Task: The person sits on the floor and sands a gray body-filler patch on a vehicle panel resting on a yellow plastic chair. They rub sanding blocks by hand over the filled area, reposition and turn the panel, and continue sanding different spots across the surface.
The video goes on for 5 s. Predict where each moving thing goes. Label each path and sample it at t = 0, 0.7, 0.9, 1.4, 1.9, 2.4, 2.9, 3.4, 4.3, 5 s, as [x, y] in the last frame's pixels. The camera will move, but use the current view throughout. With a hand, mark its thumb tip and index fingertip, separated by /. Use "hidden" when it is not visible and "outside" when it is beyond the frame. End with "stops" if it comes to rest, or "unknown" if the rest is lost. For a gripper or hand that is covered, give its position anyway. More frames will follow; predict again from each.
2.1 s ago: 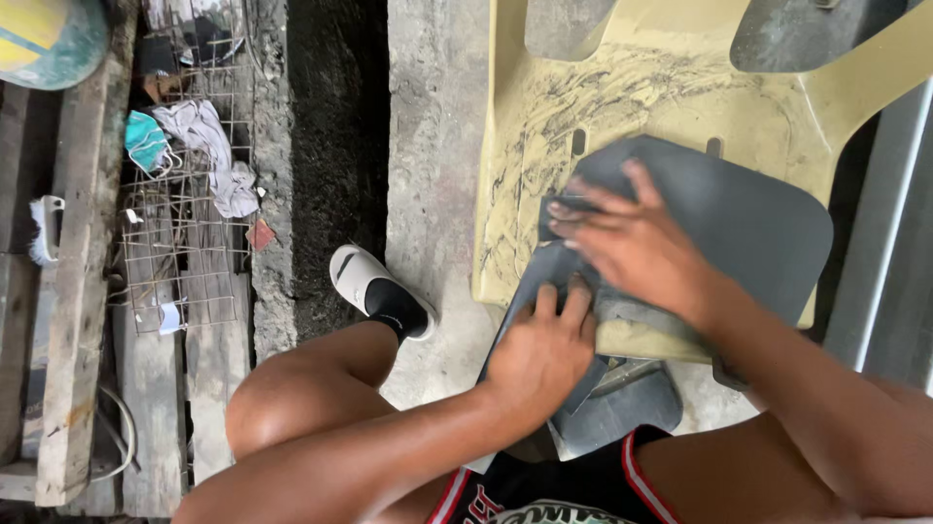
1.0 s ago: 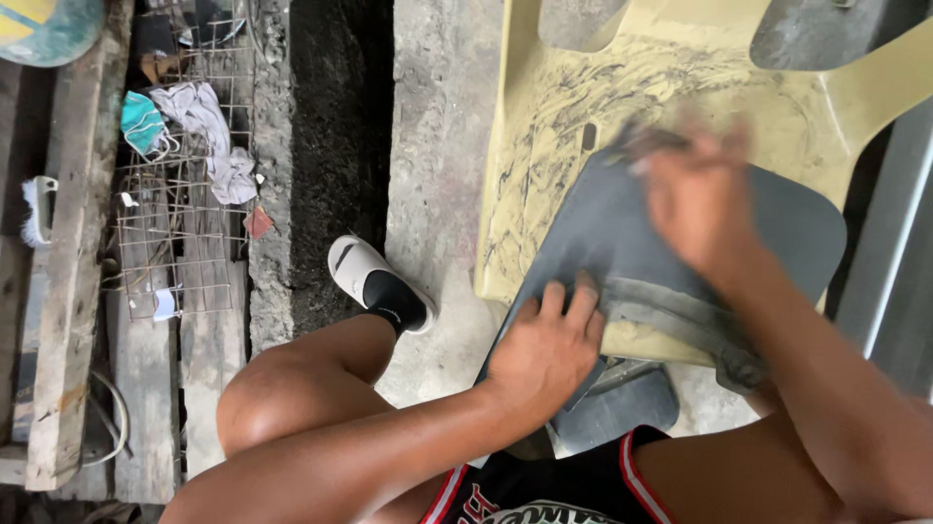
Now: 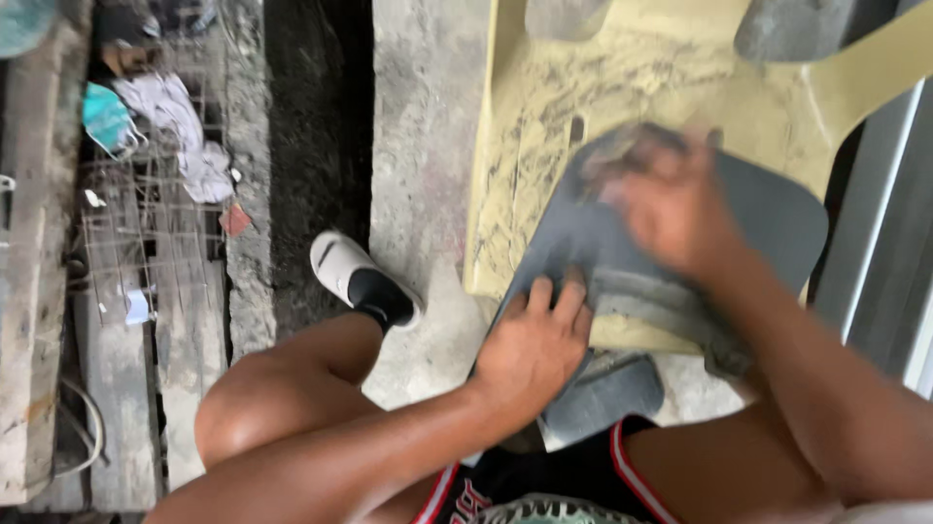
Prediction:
folded gray sandpaper: [612, 163] [542, 210] [616, 126] [541, 223] [629, 175] [723, 147] [652, 224] [652, 257] [704, 153] [576, 184]
left hand: [565, 336]/[569, 304] [568, 331]/[568, 307] [564, 332]/[566, 302] [574, 332]/[571, 308] [563, 331]/[567, 301] [562, 332]/[565, 314] [610, 270]/[600, 229] [633, 276]/[624, 241] [543, 362]/[564, 306] [546, 358]/[579, 310]
right hand: [625, 204]/[611, 192] [586, 224]/[571, 215] [635, 170]/[618, 152] [596, 244]/[574, 235] [639, 208]/[614, 191] [738, 183]/[732, 169] [685, 225]/[687, 187] [666, 273]/[661, 258] [722, 189]/[708, 152] [611, 233]/[574, 195]

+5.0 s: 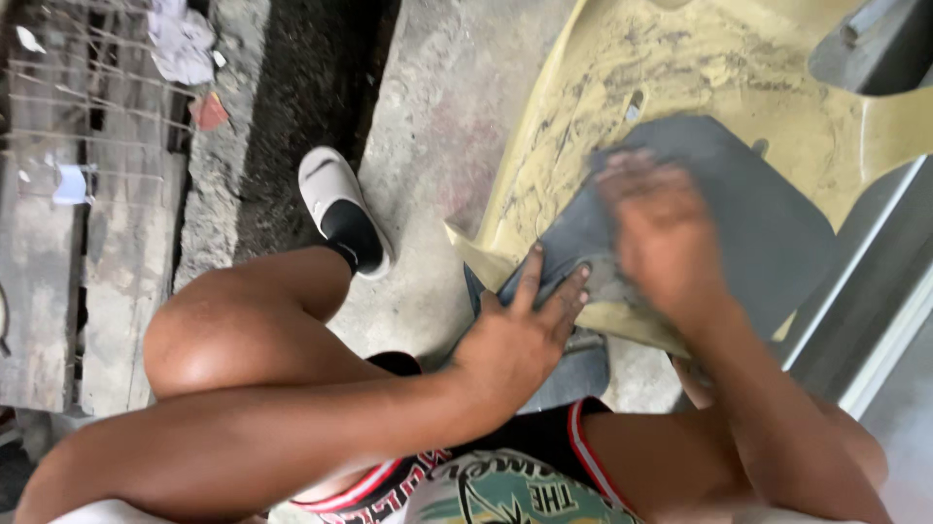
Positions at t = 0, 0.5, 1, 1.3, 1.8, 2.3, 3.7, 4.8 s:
folded gray sandpaper: [612, 163] [614, 188] [596, 198] [695, 118] [696, 131] [710, 133] [742, 151] [603, 176]
right hand: [632, 222]/[608, 174] [634, 243]/[618, 210] [634, 236]/[620, 224] [692, 176]/[662, 128] [690, 176]/[679, 127] [705, 183]/[692, 151] [719, 199]/[712, 176] [633, 230]/[602, 182]

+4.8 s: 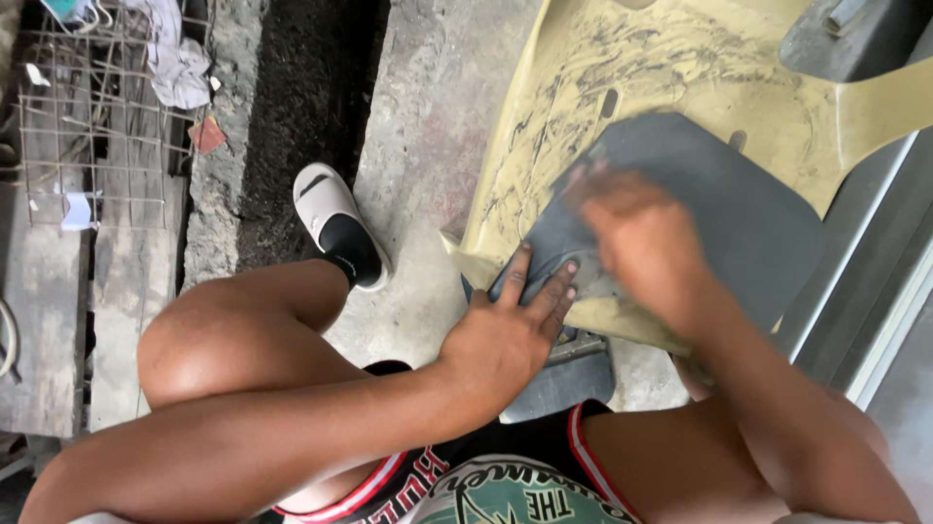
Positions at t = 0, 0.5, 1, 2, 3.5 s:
folded gray sandpaper: [586, 175] [626, 199] [594, 228] [600, 180] [668, 131]
gray plastic vehicle panel: [671, 226] [662, 222] [669, 216] [663, 218] [648, 222]
right hand: [619, 227]/[584, 181] [632, 202]/[634, 181] [604, 260]/[592, 222] [599, 223]/[592, 192] [657, 168]/[657, 136]

